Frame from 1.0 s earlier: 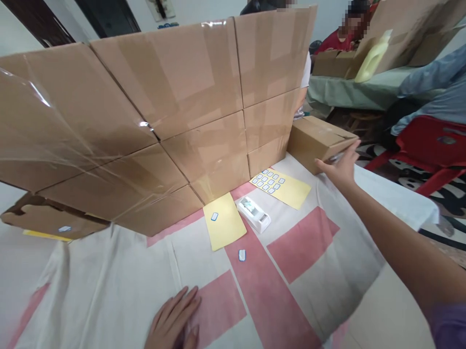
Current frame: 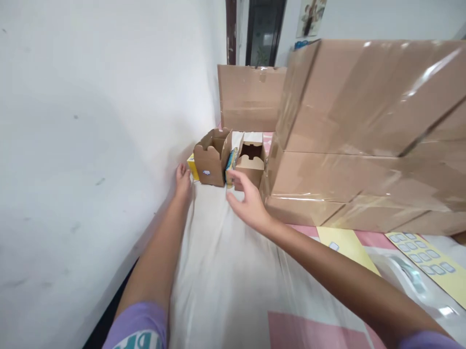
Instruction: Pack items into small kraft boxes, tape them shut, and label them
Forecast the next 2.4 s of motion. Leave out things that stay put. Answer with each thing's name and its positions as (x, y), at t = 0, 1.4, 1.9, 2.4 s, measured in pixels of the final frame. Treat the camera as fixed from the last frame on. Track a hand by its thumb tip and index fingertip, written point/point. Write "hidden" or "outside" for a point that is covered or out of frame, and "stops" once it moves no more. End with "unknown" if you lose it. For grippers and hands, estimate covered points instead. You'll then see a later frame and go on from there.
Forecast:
small kraft box with taped flaps: (213, 158) outside hidden hidden
yellow product carton: (193, 167) hidden hidden (330, 283)
right hand: (230, 194)/(228, 173) outside unknown

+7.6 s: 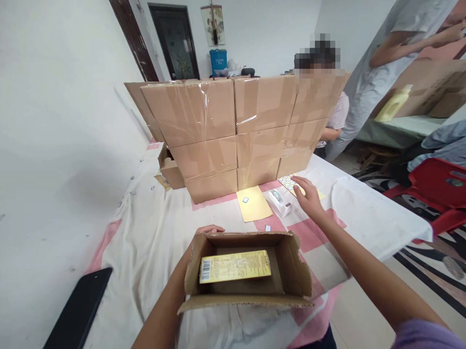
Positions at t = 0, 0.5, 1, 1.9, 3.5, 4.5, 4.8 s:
small kraft box with taped flaps: (246, 271) (208, 291) (208, 290) (218, 291) (218, 278) stops
yellow product carton: (235, 266) (204, 287) (205, 290) hidden hidden hidden hidden
left hand: (220, 229)/(225, 234) (184, 248)/(177, 242) (160, 280)/(157, 259) (169, 314)/(182, 277) (208, 306)/(195, 274) stops
right hand: (294, 185)/(289, 179) (274, 327)/(265, 255) (267, 299)/(265, 253) (250, 285)/(235, 261) unknown

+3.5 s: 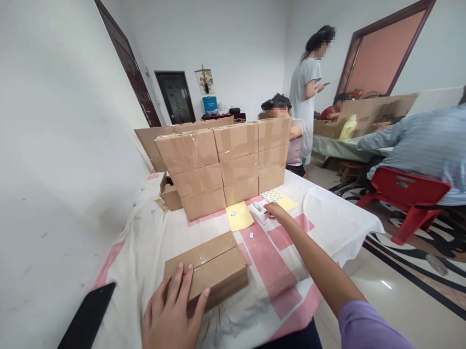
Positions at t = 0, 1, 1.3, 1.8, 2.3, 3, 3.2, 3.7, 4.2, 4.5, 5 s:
small kraft box with taped flaps: (206, 270) (205, 268) (206, 269) (206, 269) (206, 268) (205, 269) (205, 268) (207, 267) (206, 268) (205, 268) (210, 259)
left hand: (198, 291)/(188, 268) (198, 290)/(190, 265) (198, 291)/(190, 264) (198, 290)/(190, 265) (199, 290)/(190, 265) (199, 290)/(190, 266) (199, 290)/(190, 266) (201, 288)/(190, 267) (201, 286)/(190, 266) (199, 291)/(189, 265) (207, 287)/(205, 268)

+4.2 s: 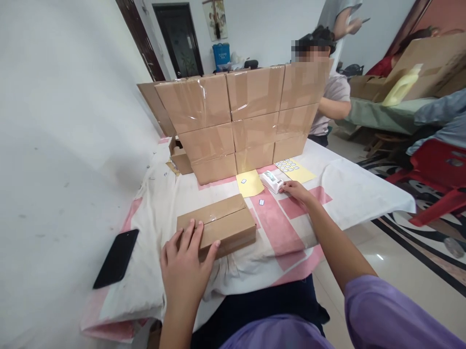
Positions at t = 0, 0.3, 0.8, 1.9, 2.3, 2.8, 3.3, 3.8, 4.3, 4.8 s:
small kraft box with taped flaps: (216, 226) (216, 226) (221, 218) (212, 219) (212, 222) (212, 220) (211, 221) (212, 220) (213, 218) (217, 216)
left hand: (212, 241)/(201, 223) (210, 244)/(200, 221) (217, 241)/(215, 226) (221, 240)/(220, 229) stops
right hand: (279, 187)/(283, 191) (282, 186)/(283, 190) (288, 185)/(292, 188) (227, 213)/(222, 211) (227, 214)/(214, 192) (225, 209)/(218, 189) (221, 211)/(217, 189) (223, 210)/(219, 189) (233, 213)/(220, 203) (245, 210)/(230, 206)

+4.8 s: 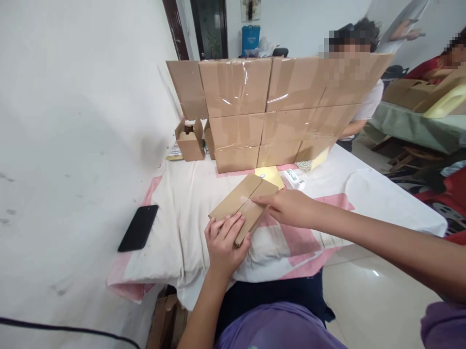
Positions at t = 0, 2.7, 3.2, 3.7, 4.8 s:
small kraft box with taped flaps: (243, 207) (223, 221) (225, 221) (224, 222) (274, 221)
left hand: (246, 231)/(246, 219) (203, 232)/(201, 232) (203, 231)/(209, 229) (203, 231)/(204, 231) (215, 232)/(215, 211)
right hand: (271, 205)/(254, 198) (271, 217)/(265, 203) (271, 216)/(261, 206) (273, 222)/(261, 208) (316, 250)/(311, 205)

